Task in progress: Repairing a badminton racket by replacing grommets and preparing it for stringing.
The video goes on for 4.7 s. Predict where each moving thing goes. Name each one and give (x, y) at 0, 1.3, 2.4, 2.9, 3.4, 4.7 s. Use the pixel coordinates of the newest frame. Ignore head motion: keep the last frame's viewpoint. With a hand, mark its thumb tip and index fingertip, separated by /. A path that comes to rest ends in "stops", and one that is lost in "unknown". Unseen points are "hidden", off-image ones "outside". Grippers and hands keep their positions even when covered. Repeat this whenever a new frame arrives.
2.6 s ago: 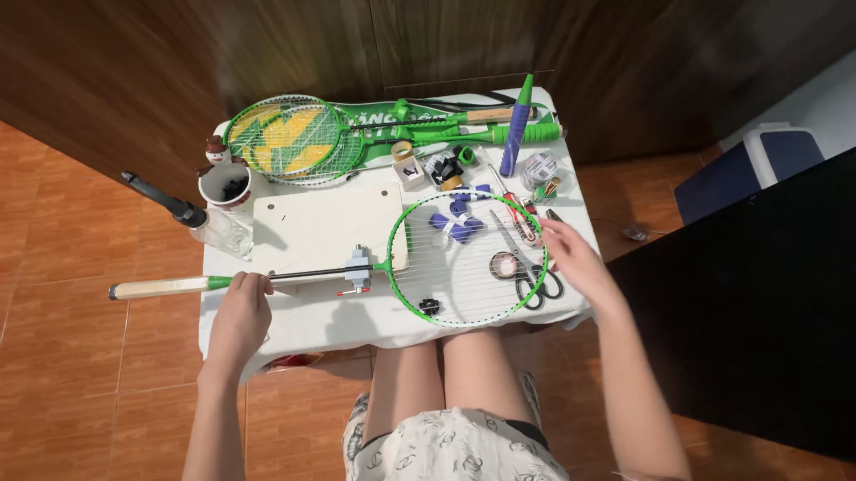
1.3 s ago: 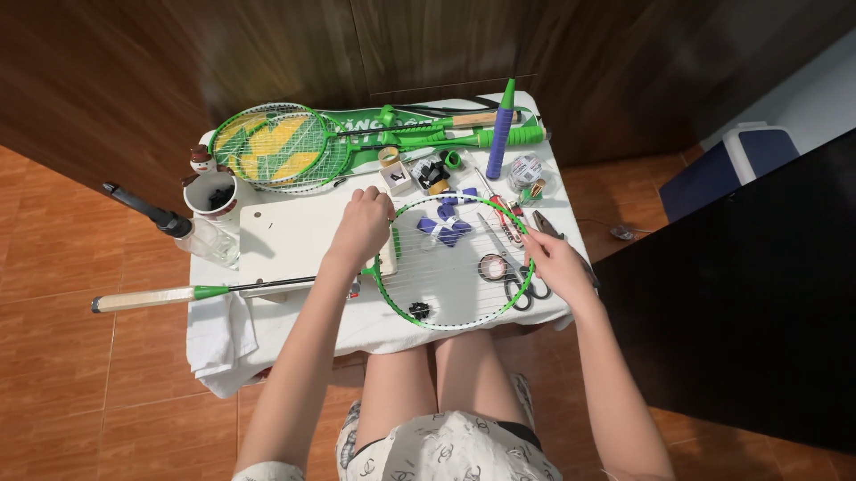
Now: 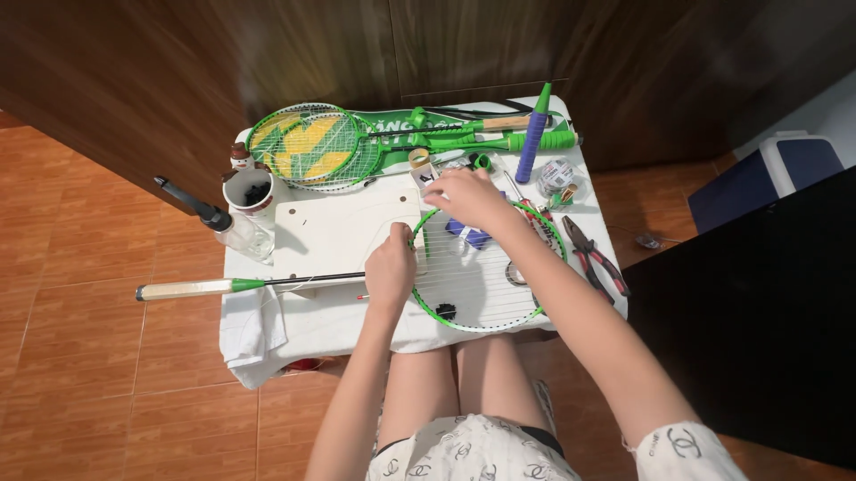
thin white racket string: (420, 214) (423, 183) (446, 186) (456, 177) (459, 176) (500, 197)
left hand: (409, 244)/(405, 235) (387, 210)/(398, 197) (440, 198)/(443, 181) (430, 189)/(434, 190) (433, 191)/(436, 192) (494, 208)/(490, 198)
right hand: (426, 199)/(425, 192) (450, 166)/(438, 160) (452, 192)/(457, 189) (474, 175)/(472, 168) (480, 173)/(476, 166) (510, 203)/(514, 200)

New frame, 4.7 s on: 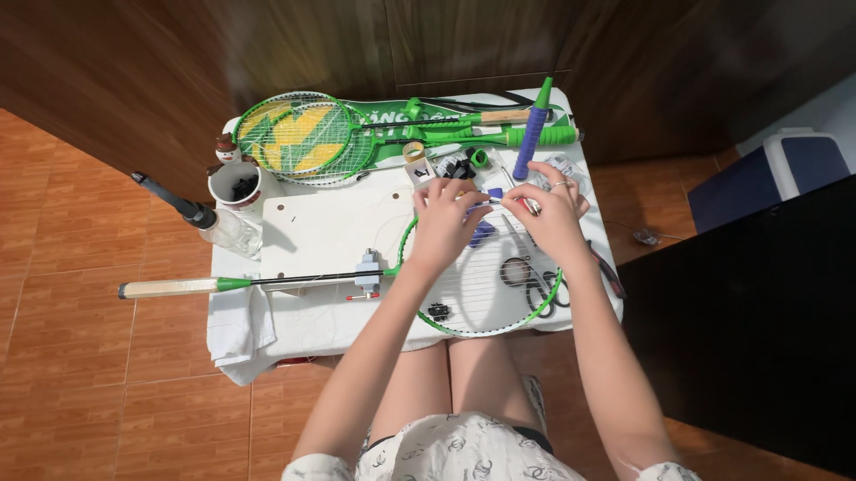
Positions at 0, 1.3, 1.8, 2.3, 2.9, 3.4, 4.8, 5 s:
thin white racket string: (495, 200) (507, 200) (512, 201) (499, 200) (608, 162) (635, 166) (759, 170) (781, 186)
left hand: (488, 212)/(485, 201) (487, 217)/(481, 215) (492, 215)/(486, 213) (501, 209)/(492, 210) (402, 254)/(394, 237) (400, 263)/(394, 252) stops
right hand: (505, 207)/(509, 203) (530, 199)/(532, 187) (527, 201)/(527, 190) (505, 199)/(507, 203) (658, 146)/(650, 151) (679, 168)/(653, 159) (775, 183)/(790, 191) (782, 180)/(785, 185)

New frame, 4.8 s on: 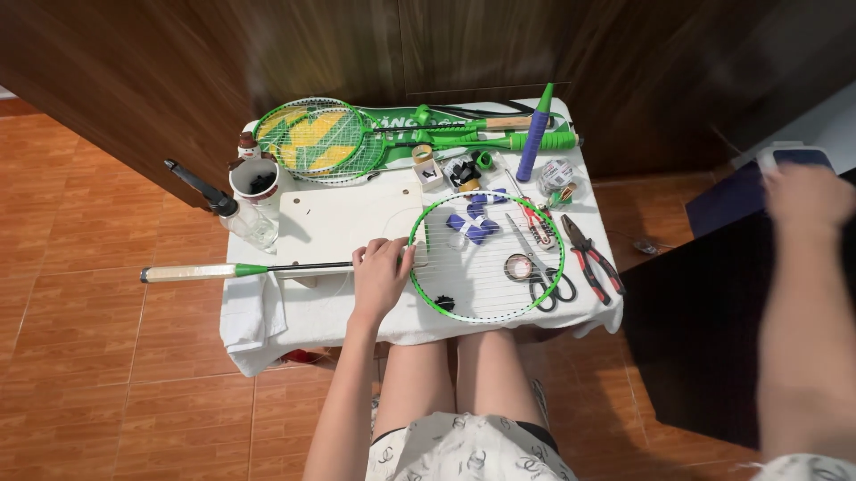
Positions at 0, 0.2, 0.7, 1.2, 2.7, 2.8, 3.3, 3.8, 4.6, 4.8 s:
thin white racket string: (749, 163) (770, 178) (493, 184) (753, 151) (656, 152) (582, 150) (596, 169) (669, 163) (697, 166) (720, 185)
right hand: (764, 175)/(779, 183) (771, 172)/(774, 177) (508, 182)/(498, 179) (781, 172)/(769, 170) (673, 162)/(661, 158) (595, 161)/(582, 153) (609, 173)/(600, 173) (681, 171)/(670, 169) (705, 172)/(699, 180) (726, 179)/(722, 190)

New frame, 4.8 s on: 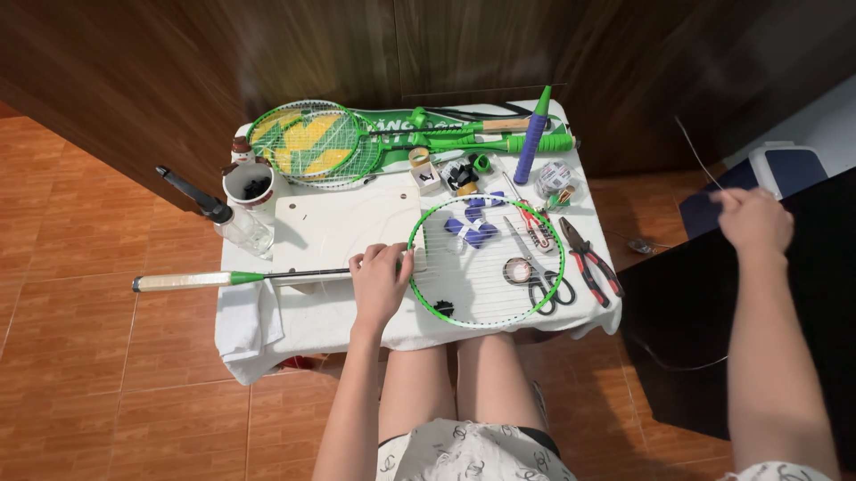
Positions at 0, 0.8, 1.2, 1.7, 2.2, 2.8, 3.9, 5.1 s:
thin white racket string: (716, 191) (636, 175) (702, 170) (528, 199) (523, 178) (754, 198) (749, 197) (747, 202)
right hand: (721, 186)/(717, 197) (661, 185)/(647, 181) (710, 180)/(704, 176) (535, 194)/(529, 194) (540, 191)/(527, 177) (769, 194)/(786, 206) (755, 191)/(758, 207) (755, 195)/(757, 206)

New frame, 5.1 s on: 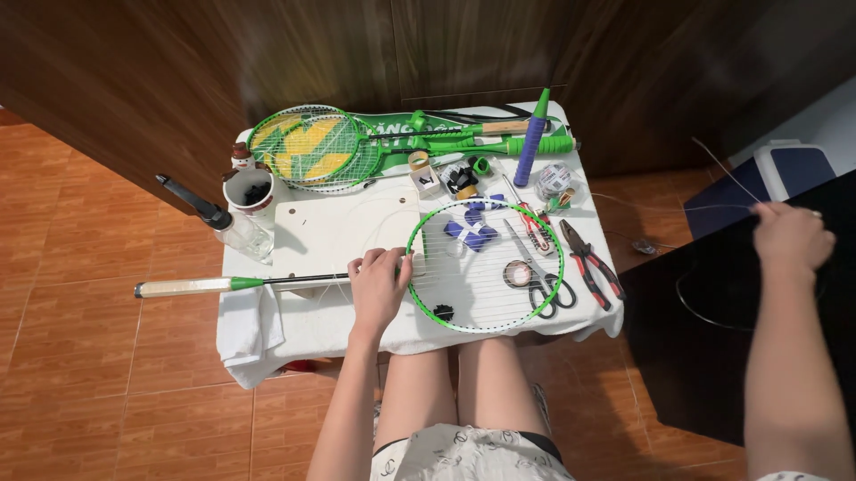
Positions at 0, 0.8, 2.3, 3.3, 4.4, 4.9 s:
thin white racket string: (746, 206) (599, 182) (750, 204) (664, 187) (611, 190) (699, 193)
right hand: (754, 199)/(756, 209) (621, 186)/(612, 187) (755, 204)/(749, 215) (682, 190)/(672, 194) (630, 197)/(623, 198) (719, 201)/(700, 199)

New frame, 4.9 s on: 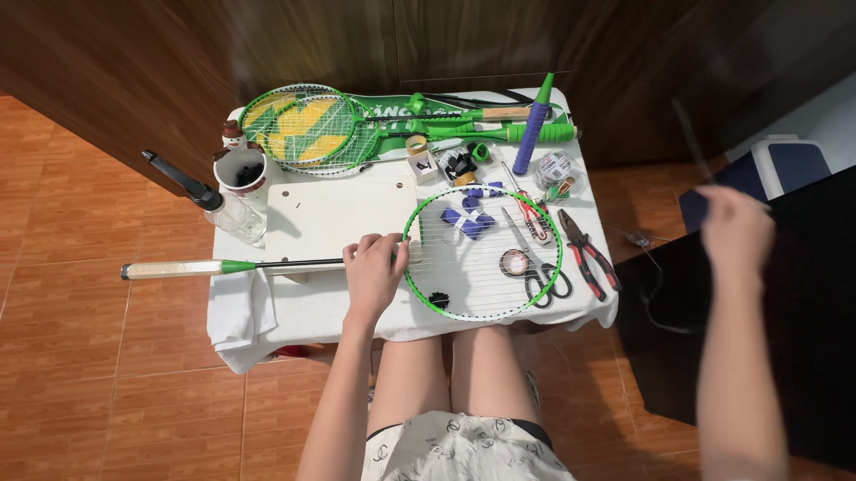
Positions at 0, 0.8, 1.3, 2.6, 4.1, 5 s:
thin white racket string: (700, 187) (699, 200) (568, 159) (641, 251) (516, 302) (507, 315)
left hand: (408, 245)/(401, 241) (408, 246)/(402, 242) (409, 246)/(403, 242) (401, 245)/(397, 232) (493, 323)/(480, 306) (493, 325)/(479, 309)
right hand: (719, 195)/(700, 193) (711, 201)/(700, 206) (588, 164)/(573, 156) (636, 271)/(631, 252) (536, 302)/(528, 289) (518, 317)/(523, 309)

